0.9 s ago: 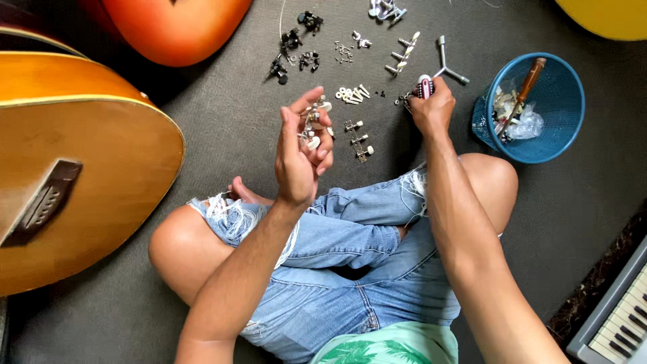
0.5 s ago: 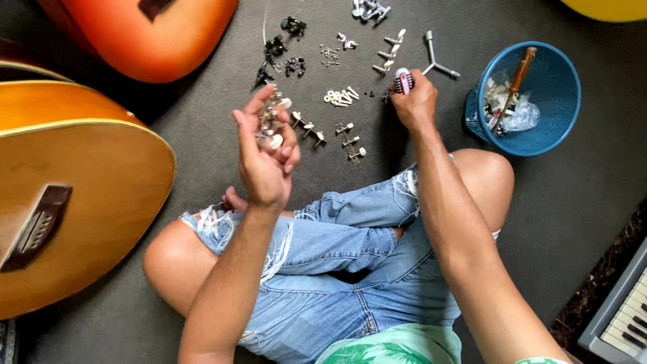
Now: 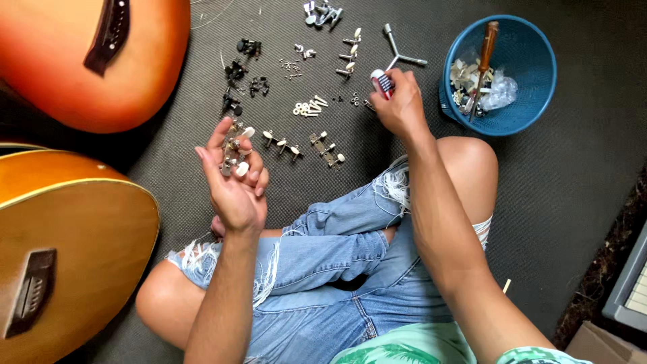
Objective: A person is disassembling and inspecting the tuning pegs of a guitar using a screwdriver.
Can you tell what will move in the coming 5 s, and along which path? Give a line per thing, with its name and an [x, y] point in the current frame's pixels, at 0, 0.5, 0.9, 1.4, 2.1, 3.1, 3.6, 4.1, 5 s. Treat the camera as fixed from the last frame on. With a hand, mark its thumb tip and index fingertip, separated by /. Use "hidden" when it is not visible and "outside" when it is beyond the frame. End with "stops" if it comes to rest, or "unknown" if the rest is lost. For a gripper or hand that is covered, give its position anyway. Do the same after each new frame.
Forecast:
stars-and-stripes screwdriver: [383, 83] [343, 126] [346, 144] [340, 151] [323, 170] stops
metal tuning peg strip with white knobs: [235, 149] [240, 148] [242, 156] [263, 183] [266, 179] [254, 156] [267, 160] [284, 170] [277, 161]
left hand: [199, 149]/[229, 119] [200, 148]/[232, 119] [203, 156]/[240, 125] [227, 184]/[268, 142] [262, 206]/[286, 155] [299, 175]/[284, 145] [292, 193]/[282, 144] [292, 192]/[287, 161] [284, 187]/[280, 163]
right hand: [376, 93]/[382, 82] [341, 138]/[342, 121] [348, 154]/[352, 136] [273, 198]/[273, 181] [283, 201]/[280, 195] [274, 196]/[272, 193] [286, 183]/[285, 181] [313, 172]/[313, 170] [318, 167]/[315, 161]

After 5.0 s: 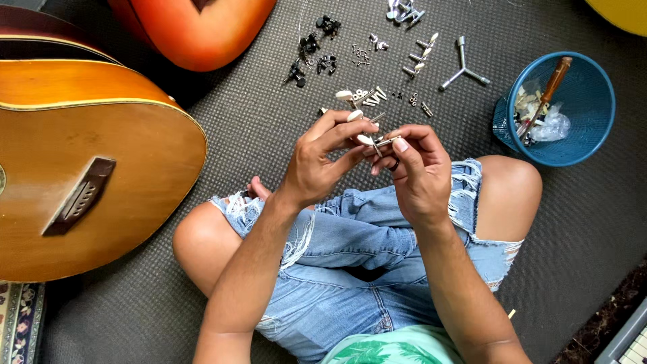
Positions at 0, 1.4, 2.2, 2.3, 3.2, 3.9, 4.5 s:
stars-and-stripes screwdriver: [410, 142] [410, 142] [403, 143] [403, 142] [430, 158] [436, 163] [431, 169]
metal tuning peg strip with white knobs: [365, 124] [339, 110] [343, 115] [344, 115] [354, 123] [367, 118] [371, 120]
small metal tuner post: [386, 142] [427, 107] hidden hidden hidden hidden hidden
left hand: [369, 149]/[374, 124] [348, 122]/[346, 104] [348, 123]/[353, 109] [349, 123]/[354, 110] [348, 119]/[355, 113] [375, 134]/[369, 108] [375, 141]/[371, 117]
right hand: [400, 141]/[395, 135] [433, 105]/[430, 98] [399, 158]/[403, 137] [400, 158]/[403, 137] [435, 147]/[434, 130] [460, 155]/[452, 145] [437, 164]/[450, 152]

